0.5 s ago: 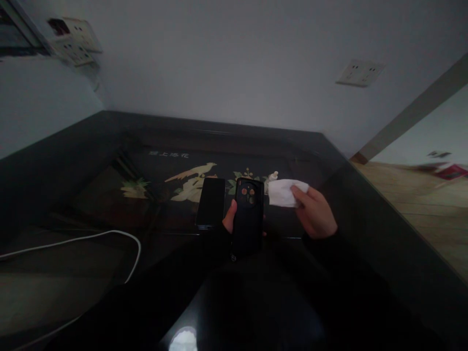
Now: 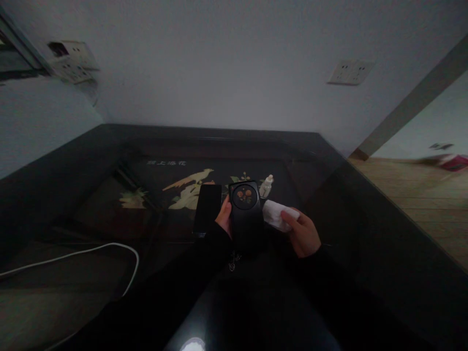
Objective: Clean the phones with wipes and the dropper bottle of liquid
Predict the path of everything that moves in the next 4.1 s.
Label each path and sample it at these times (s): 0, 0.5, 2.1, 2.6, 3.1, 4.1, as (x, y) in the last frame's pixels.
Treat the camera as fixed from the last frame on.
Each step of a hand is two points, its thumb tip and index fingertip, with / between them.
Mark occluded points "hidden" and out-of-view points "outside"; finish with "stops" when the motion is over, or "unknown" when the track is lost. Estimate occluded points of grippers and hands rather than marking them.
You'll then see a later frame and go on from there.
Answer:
white wipe: (280, 215) (262, 223) (254, 231) (233, 251) (234, 252) (241, 258)
right hand: (280, 212)/(279, 212) (267, 225)/(257, 214) (262, 248)/(245, 232) (245, 272)/(225, 253) (244, 271)/(226, 255) (256, 273)/(235, 257)

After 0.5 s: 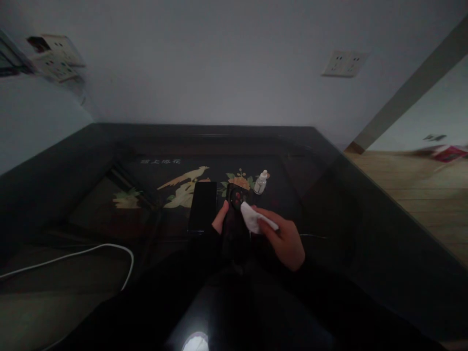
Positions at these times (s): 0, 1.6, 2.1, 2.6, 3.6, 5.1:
white wipe: (255, 218) (247, 227) (227, 248) (228, 249) (235, 254) (241, 245)
left hand: (228, 201)/(253, 208) (223, 202)/(243, 198) unknown
right hand: (260, 220)/(250, 210) (256, 243)/(238, 228) (239, 267)/(219, 250) (238, 267)/(220, 251) (249, 268)/(229, 254) (254, 263)/(234, 254)

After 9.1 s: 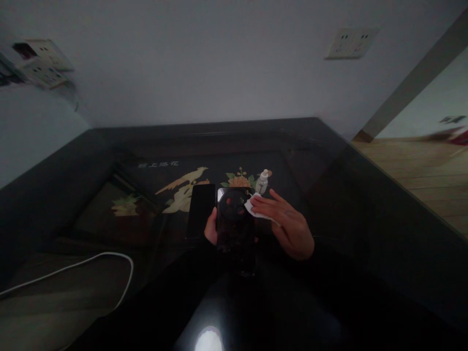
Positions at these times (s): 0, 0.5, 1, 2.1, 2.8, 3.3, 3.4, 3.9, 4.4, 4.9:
black phone with round camera module: (236, 229) (241, 233) (241, 235) (249, 247) (252, 250) (251, 248) (250, 248) (254, 250) (254, 258) (242, 236)
white wipe: (258, 207) (275, 192) (261, 195) (253, 203) (258, 204) (256, 203) (252, 205) (258, 210) (251, 234) (280, 183)
left hand: (218, 207)/(240, 200) (223, 209)/(250, 208) (224, 209)/(252, 213) (235, 216)/(264, 229) (236, 218)/(267, 231) (236, 217)/(267, 228) (236, 217)/(267, 227) (235, 219)/(261, 222) (237, 217)/(262, 224) (222, 207)/(253, 212)
right hand: (274, 217)/(254, 206) (282, 188)/(268, 182) (274, 204)/(254, 197) (266, 196)/(249, 200) (272, 205)/(251, 209) (271, 205)/(249, 206) (269, 206)/(248, 208) (267, 208)/(248, 216) (258, 226)/(242, 236) (291, 180)/(279, 176)

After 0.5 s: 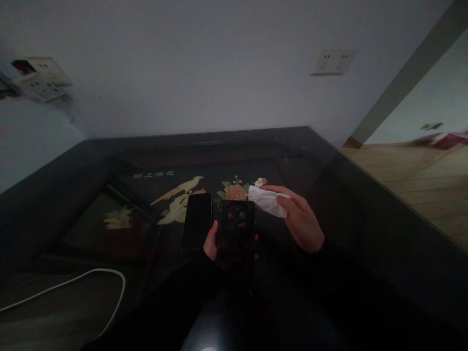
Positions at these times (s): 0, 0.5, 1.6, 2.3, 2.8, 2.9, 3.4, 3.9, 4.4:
black phone with round camera module: (236, 243) (236, 245) (245, 258) (247, 260) (247, 258) (245, 259) (250, 260) (251, 269) (238, 246)
white wipe: (268, 201) (255, 205) (247, 212) (252, 214) (250, 212) (246, 214) (252, 219) (246, 244) (273, 191)
left hand: (219, 218)/(245, 217) (220, 219)/(248, 222) (230, 226)/(260, 238) (232, 227)/(262, 240) (232, 227)/(262, 237) (232, 227)/(262, 236) (231, 228)/(256, 231) (233, 226)/(258, 232) (217, 217)/(248, 221)
right hand: (275, 197)/(261, 191) (268, 213)/(248, 206) (259, 205)/(243, 210) (265, 214)/(245, 219) (264, 214)/(243, 215) (263, 215)/(242, 217) (260, 217)/(243, 226) (252, 236)/(237, 247) (283, 189)/(271, 184)

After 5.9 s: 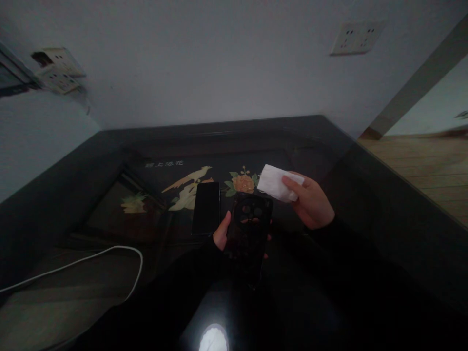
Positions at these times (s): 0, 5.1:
white wipe: (279, 183) (244, 213)
left hand: (231, 209)/(263, 218) (245, 210)/(245, 199)
right hand: (282, 178)/(277, 176) (249, 226)/(233, 215)

